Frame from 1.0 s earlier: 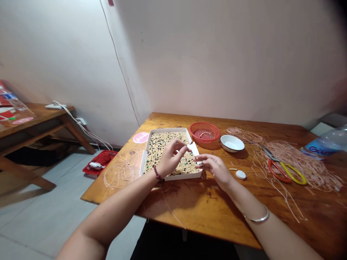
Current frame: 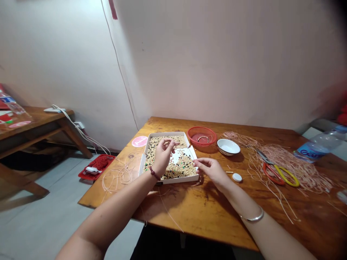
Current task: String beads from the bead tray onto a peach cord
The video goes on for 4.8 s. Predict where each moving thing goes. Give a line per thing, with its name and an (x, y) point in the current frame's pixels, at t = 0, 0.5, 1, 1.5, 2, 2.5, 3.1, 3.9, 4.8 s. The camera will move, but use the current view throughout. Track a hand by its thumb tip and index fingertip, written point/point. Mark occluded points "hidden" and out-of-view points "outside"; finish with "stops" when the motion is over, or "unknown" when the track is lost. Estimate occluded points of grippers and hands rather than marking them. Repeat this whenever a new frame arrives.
peach cord with beads: (191, 160) (194, 155) (198, 143) (204, 143) (205, 153) (201, 156) (201, 156) (203, 150) (200, 156)
left hand: (175, 141)/(173, 143) (169, 138)/(168, 139) (154, 137)/(153, 137) (149, 136)/(148, 136) (170, 134)/(168, 135) (190, 151)/(185, 153) (188, 151)/(185, 153) (188, 149)/(183, 153) (176, 158)/(169, 151)
right hand: (195, 162)/(192, 162) (203, 155)/(198, 160) (218, 145)/(218, 152) (229, 141)/(225, 147) (205, 154)/(202, 158) (209, 150)/(195, 156) (204, 155)/(207, 163) (205, 154)/(202, 153) (201, 157)/(199, 158)

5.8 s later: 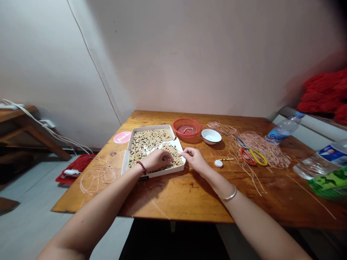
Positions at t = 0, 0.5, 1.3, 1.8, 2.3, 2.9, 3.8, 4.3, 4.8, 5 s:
peach cord with beads: (181, 154) (179, 158) (179, 161) (179, 161) (179, 157) stops
left hand: (173, 164)/(174, 162) (174, 159)/(173, 159) (174, 160)/(173, 160) (173, 160)/(172, 161) (176, 159)/(173, 158) (176, 159)/(175, 156) (175, 158)/(174, 156) (175, 160)/(175, 153) (174, 156)/(172, 157) (174, 156)/(173, 156)
right hand: (180, 154)/(182, 158) (178, 159)/(182, 163) (178, 160)/(182, 164) (179, 161)/(182, 164) (177, 157)/(182, 161) (179, 156)/(182, 160) stops

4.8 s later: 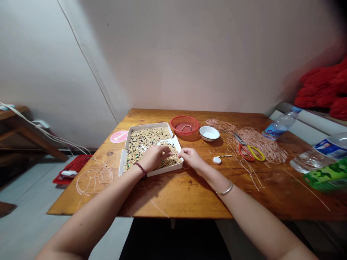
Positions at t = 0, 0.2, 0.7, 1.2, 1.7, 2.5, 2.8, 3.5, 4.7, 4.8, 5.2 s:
left hand: (172, 154)/(170, 155) (172, 154)/(171, 154) (174, 157)/(170, 148) (174, 160)/(171, 151) (174, 160)/(173, 156) (171, 158)/(166, 153) (169, 165)/(167, 162) (173, 157)/(171, 156) (174, 156)/(172, 155) (174, 155)/(173, 154) (173, 155)/(172, 148)

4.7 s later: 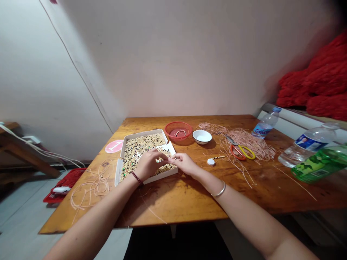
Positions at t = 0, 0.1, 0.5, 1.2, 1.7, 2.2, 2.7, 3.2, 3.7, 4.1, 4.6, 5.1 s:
peach cord with beads: (170, 160) (170, 159) (173, 159) (173, 162) (171, 159) (173, 156) (176, 152) (175, 153) (172, 158) stops
left hand: (169, 162)/(167, 160) (169, 161)/(168, 159) (168, 160)/(167, 154) (169, 161)/(169, 154) (171, 164)/(168, 164) (169, 160)/(171, 160) (166, 167)/(162, 162) (168, 167)/(169, 167) (168, 162)/(168, 159) (168, 164)/(168, 154) stops
right hand: (169, 159)/(170, 164) (169, 159)/(171, 163) (172, 158)/(178, 161) (173, 163)/(176, 163) (171, 161)/(171, 163) (173, 155)/(173, 162) (174, 149)/(178, 157) (174, 151)/(176, 159) (172, 157)/(180, 163) (170, 159)/(177, 164) (171, 158)/(177, 164) (173, 157)/(178, 163)

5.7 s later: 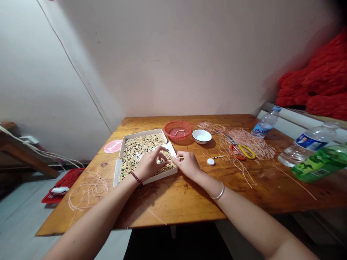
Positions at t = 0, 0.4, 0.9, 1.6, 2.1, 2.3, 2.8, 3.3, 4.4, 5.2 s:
left hand: (169, 162)/(167, 153) (168, 162)/(167, 153) (169, 163)/(168, 156) (166, 160)/(163, 161) (166, 160)/(165, 160) (167, 160)/(166, 160) (167, 160)/(165, 160) (167, 159)/(167, 160) (166, 160)/(166, 156) (167, 158)/(165, 152)
right hand: (172, 157)/(178, 163) (171, 158)/(178, 164) (168, 162)/(167, 164) (169, 159)/(173, 164) (171, 157)/(176, 164) stops

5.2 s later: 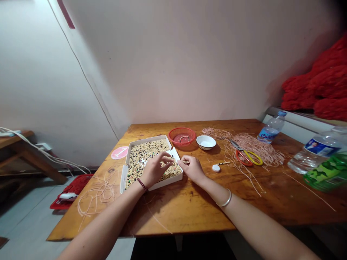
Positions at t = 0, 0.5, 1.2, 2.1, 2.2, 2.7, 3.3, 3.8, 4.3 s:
left hand: (172, 164)/(170, 158) (172, 164)/(170, 157) (173, 165)/(169, 157) (173, 165)/(172, 166) (174, 167)/(173, 168) (174, 169)/(172, 170) (172, 164)/(167, 163) (168, 160)/(167, 159) (172, 176)/(173, 174)
right hand: (178, 161)/(182, 167) (178, 161)/(182, 167) (177, 162)/(182, 168) (177, 161)/(175, 160) (174, 163)/(172, 163) (172, 167)/(169, 170) (175, 160)/(170, 168) (175, 160)/(175, 169) (177, 159)/(177, 166)

